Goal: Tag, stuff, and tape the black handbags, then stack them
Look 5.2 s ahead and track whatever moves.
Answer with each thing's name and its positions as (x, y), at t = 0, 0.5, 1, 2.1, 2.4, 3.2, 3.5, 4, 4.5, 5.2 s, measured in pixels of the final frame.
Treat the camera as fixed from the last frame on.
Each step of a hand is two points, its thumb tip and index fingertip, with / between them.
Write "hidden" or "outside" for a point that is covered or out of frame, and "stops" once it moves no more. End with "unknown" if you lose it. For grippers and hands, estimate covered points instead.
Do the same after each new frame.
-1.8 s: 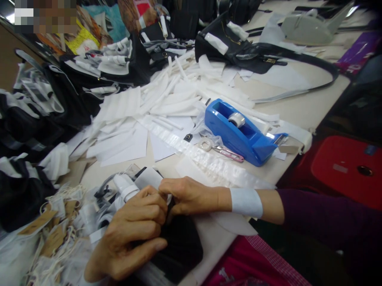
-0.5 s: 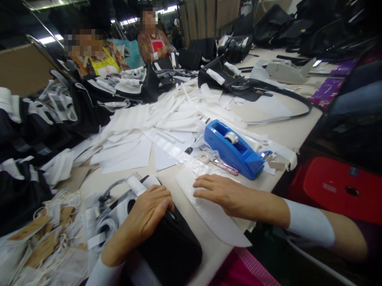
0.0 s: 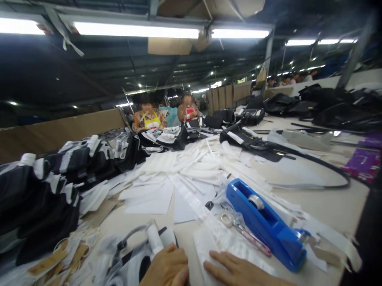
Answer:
black handbag with wrapped handles: (146, 266) (159, 282) outside outside outside outside outside outside outside outside
white foam strip: (209, 258) (216, 230) (223, 267) (196, 283) outside outside (197, 279) outside hidden hidden
left hand: (191, 273)/outside (189, 270)/outside (185, 267)/outside (190, 266)/(198, 258) (192, 264)/(194, 273) (190, 264)/(197, 269) (193, 262)/(196, 272) (195, 260)/(191, 275) (195, 261)/(199, 260) (192, 263)/(190, 272)
right hand: outside/(203, 284) (222, 229)/(213, 226) (220, 254)/(211, 249) outside/(179, 269) outside outside outside outside (172, 276)/(185, 233) outside

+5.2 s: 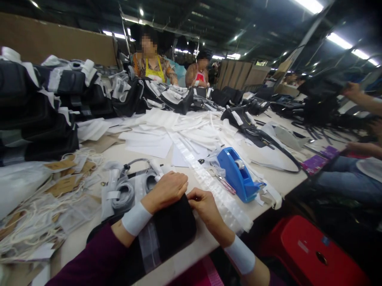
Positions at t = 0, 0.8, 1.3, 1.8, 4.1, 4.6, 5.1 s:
black handbag with wrapped handles: (146, 222) (143, 234) (170, 235) (156, 247) hidden hidden (146, 246)
white foam strip: hidden hidden hidden hidden hidden (176, 111) (67, 274)
left hand: (187, 183)/(184, 188) (118, 197)/(112, 184) (139, 235)/(124, 216) (140, 251)/(123, 226) (204, 140)/(205, 137) (175, 119)/(179, 117) outside
right hand: (189, 202)/(187, 203) (176, 195)/(179, 181) (199, 200)/(198, 187) (114, 216)/(90, 216) unknown

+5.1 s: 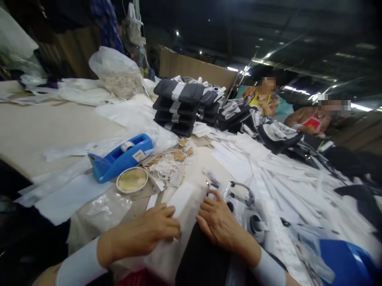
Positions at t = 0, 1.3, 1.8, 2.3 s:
black handbag with wrapped handles: (222, 250) (231, 261) (232, 265) (231, 261)
white foam strip: (176, 211) (176, 258) (177, 258) (181, 256)
left hand: (164, 226)/(175, 237) (204, 216)/(212, 203) (183, 241)/(199, 248) (184, 248)/(203, 253)

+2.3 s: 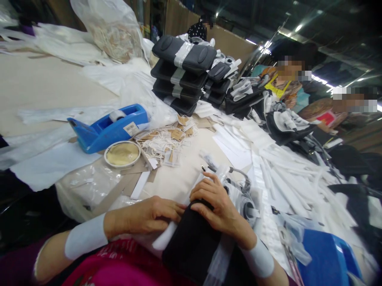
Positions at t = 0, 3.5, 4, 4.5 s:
black handbag with wrapped handles: (218, 246) (225, 228) (214, 212) (224, 241)
left hand: (170, 226)/(189, 233) (199, 213)/(200, 206) (198, 219)/(195, 200) (202, 216)/(197, 196)

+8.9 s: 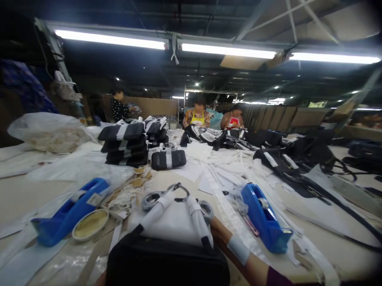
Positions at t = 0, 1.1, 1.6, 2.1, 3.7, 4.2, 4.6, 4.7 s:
white foam cover sheet: hidden (172, 206) (175, 205) (175, 204) (177, 197) (176, 197) (179, 206) (179, 205)

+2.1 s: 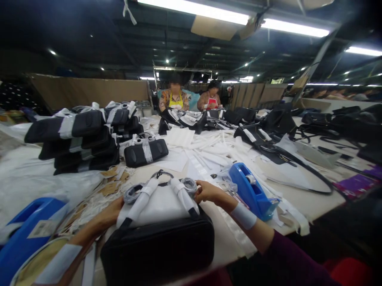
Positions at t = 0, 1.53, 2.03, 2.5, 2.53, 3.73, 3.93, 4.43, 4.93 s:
black handbag with wrapped handles: (160, 238) (168, 233) (166, 237) (169, 238) (168, 237) (165, 239) (164, 240) stops
white foam cover sheet: (161, 205) (163, 195) (162, 196) (167, 204) (166, 203) (162, 205) stops
right hand: (198, 203)/(193, 194) (182, 183)/(182, 180) (183, 182)/(184, 181) (193, 185)/(192, 182) (194, 187)/(192, 184) (193, 216)/(190, 214) (193, 211)/(193, 214) (193, 213)/(192, 215) (200, 211)/(201, 216)

